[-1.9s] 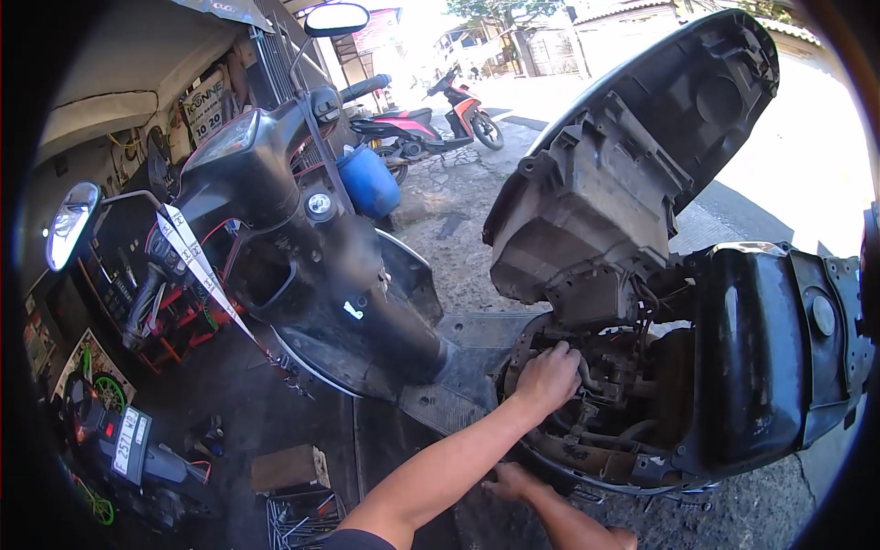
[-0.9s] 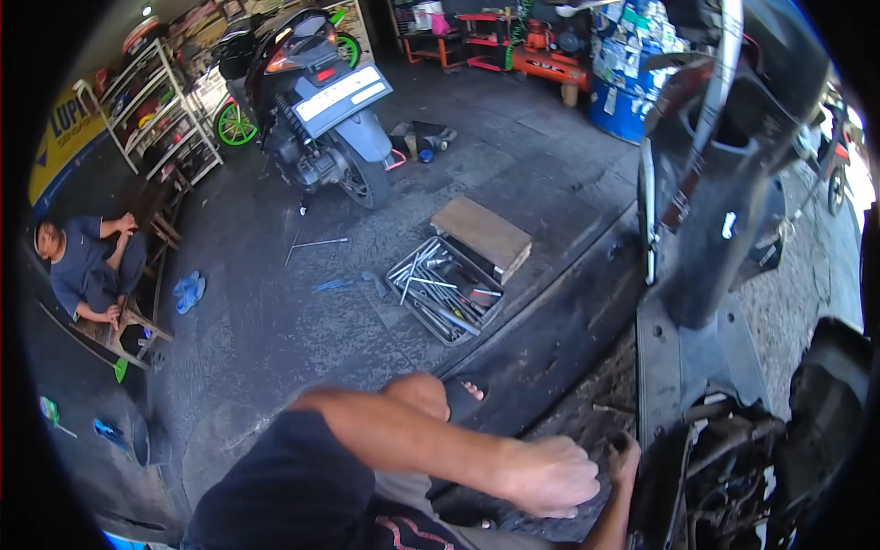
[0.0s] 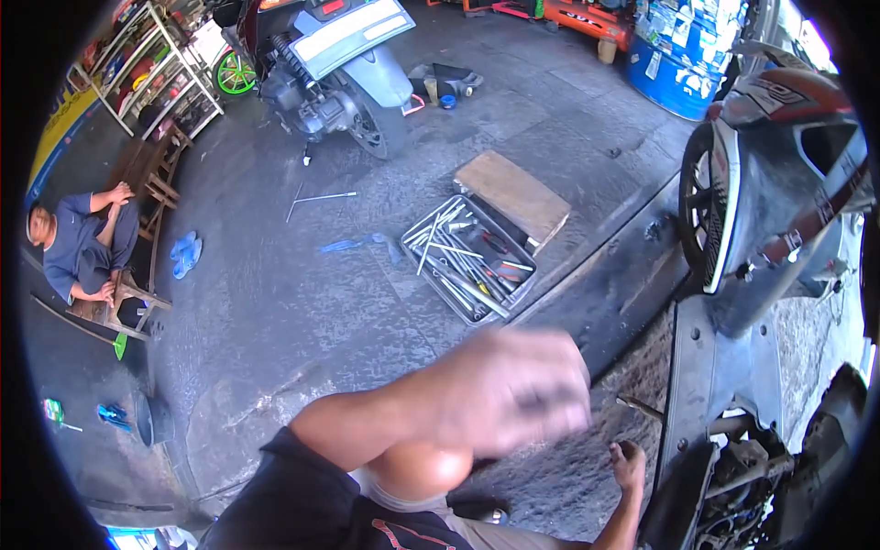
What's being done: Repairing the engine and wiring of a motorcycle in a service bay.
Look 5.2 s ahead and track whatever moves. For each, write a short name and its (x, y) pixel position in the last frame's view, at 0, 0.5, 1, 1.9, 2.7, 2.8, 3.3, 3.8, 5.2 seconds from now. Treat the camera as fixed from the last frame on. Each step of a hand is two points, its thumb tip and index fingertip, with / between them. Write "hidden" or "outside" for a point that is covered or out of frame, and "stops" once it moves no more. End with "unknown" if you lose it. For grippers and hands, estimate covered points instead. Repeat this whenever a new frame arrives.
small grey rag: (388, 246) (366, 252) (337, 185) (524, 240) hidden hidden hidden hidden hidden
left hand: (562, 403)/(560, 392) (383, 250)/(371, 266) (348, 186)/(346, 203) (513, 245)/(502, 243) (612, 347)/(610, 334) (622, 412)/(630, 400) (603, 432)/(614, 428) (714, 484)/(723, 477) (743, 485)/(748, 476)
right hand: (611, 443)/(611, 451) (645, 441)/(646, 449) (636, 430)/(641, 441) (510, 297)/(504, 296) (691, 532)/(702, 531) outside unknown

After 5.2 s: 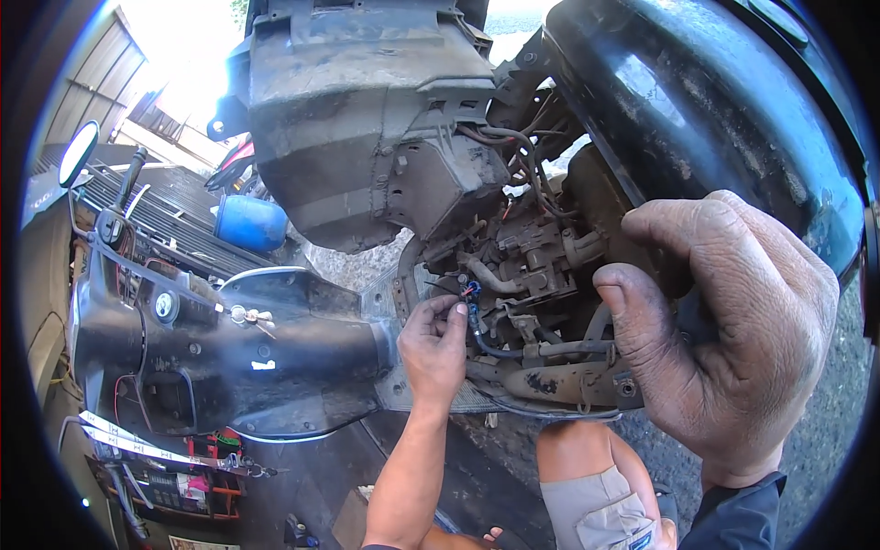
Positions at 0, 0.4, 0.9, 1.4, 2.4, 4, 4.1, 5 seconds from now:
left hand: (461, 308)/(454, 302) (465, 298)/(461, 297) (469, 284)/(465, 284) (474, 288)/(466, 290) (505, 510)/(496, 471) (502, 472)/(502, 460) (502, 469)/(501, 457) (472, 402)/(470, 394)
right hand: (611, 270)/(649, 234) (625, 264)/(661, 231) (632, 268)/(658, 240) (633, 277)/(655, 247) (691, 179)/(695, 166) (707, 219)/(707, 208) (710, 218)/(709, 208) (666, 238)/(676, 231)

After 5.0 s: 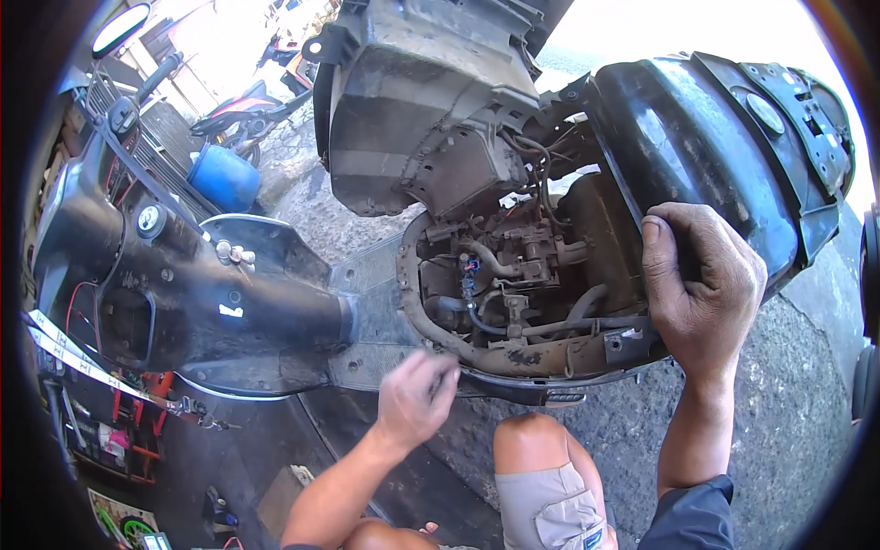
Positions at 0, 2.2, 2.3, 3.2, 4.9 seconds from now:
left hand: (455, 370)/(454, 362) (238, 313)/(239, 302) (239, 311)/(241, 301) (250, 314)/(255, 310) (216, 319)/(242, 330)

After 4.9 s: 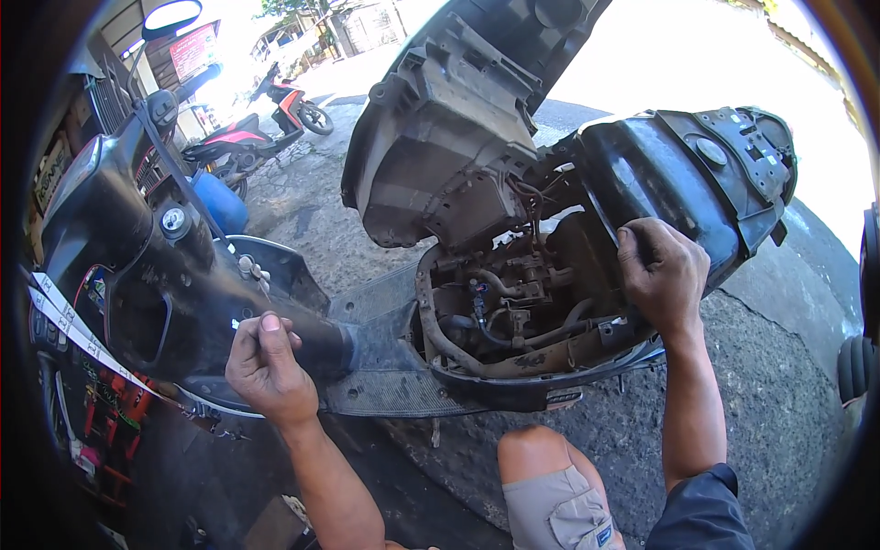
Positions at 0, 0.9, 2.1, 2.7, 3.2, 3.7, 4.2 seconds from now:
left hand: (263, 313)/(285, 328) (254, 329)/(252, 352) (260, 330)/(256, 355) (258, 332)/(256, 358) (203, 362)/(207, 381) (178, 393)/(184, 414) (181, 391)/(188, 412)
right hand: (627, 235)/(632, 230) (639, 228)/(641, 230) (638, 227)/(641, 229) (638, 229)/(641, 230) (635, 228)/(637, 227) (647, 225)/(646, 225) (643, 225)/(645, 226)

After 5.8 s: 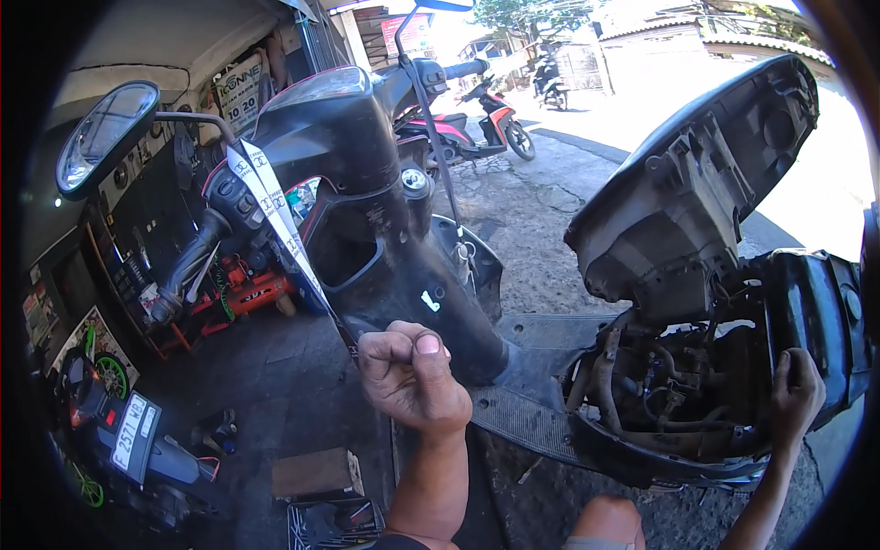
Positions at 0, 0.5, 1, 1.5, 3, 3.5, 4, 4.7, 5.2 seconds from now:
left hand: (419, 333)/(411, 353) (415, 312)/(403, 339) (237, 332)/(233, 355) (275, 481)/(278, 486) unknown

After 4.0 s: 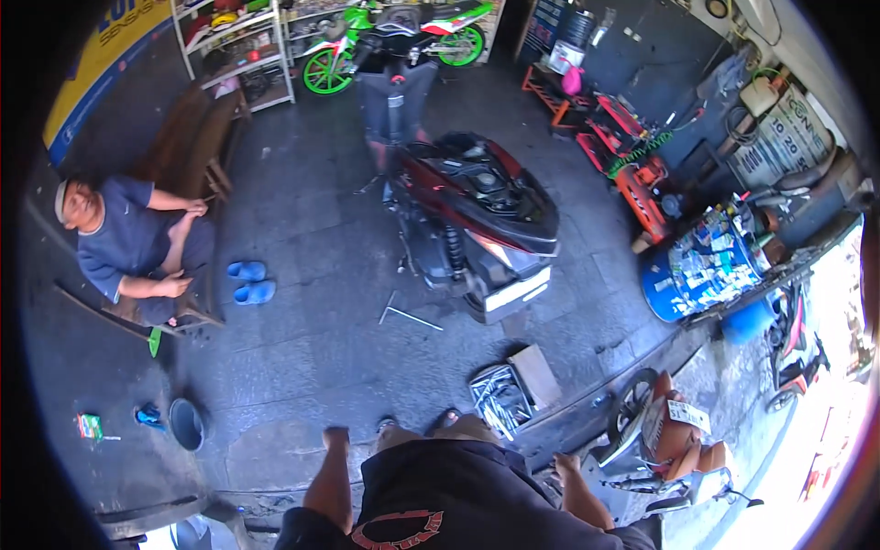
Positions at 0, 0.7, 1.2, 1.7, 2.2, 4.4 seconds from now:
left hand: (346, 436)/(343, 437) (370, 409)/(365, 415) (365, 323)/(361, 333) (496, 218)/(497, 219) (631, 206)/(626, 201) (555, 164)/(557, 167)
right hand: (552, 452)/(551, 456) (544, 452)/(543, 452) (553, 339)/(564, 339) (549, 446)/(549, 447) (657, 275)/(658, 282) (625, 134)/(624, 135)

